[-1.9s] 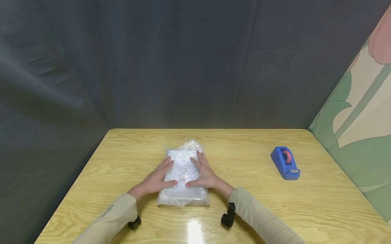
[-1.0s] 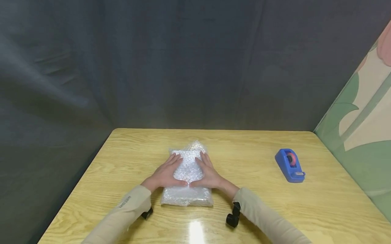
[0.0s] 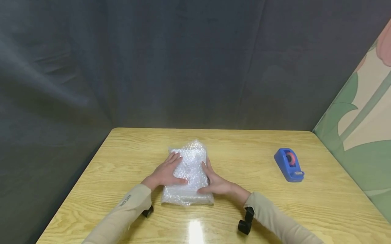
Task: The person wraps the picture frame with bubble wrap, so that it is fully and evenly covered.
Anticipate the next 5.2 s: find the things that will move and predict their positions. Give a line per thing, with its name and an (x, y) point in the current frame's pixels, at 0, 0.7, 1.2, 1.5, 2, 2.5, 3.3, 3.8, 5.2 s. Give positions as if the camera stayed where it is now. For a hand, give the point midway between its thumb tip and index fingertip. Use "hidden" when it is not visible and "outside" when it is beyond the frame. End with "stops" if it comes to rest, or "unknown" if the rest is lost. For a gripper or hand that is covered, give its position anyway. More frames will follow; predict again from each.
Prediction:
strip of clear tape: hidden hidden hidden hidden hidden hidden (299, 172) (298, 171) (300, 187)
right hand: (204, 175) (205, 175) (227, 169) (254, 166) (298, 165) (305, 173) (304, 172) (302, 172) (308, 193)

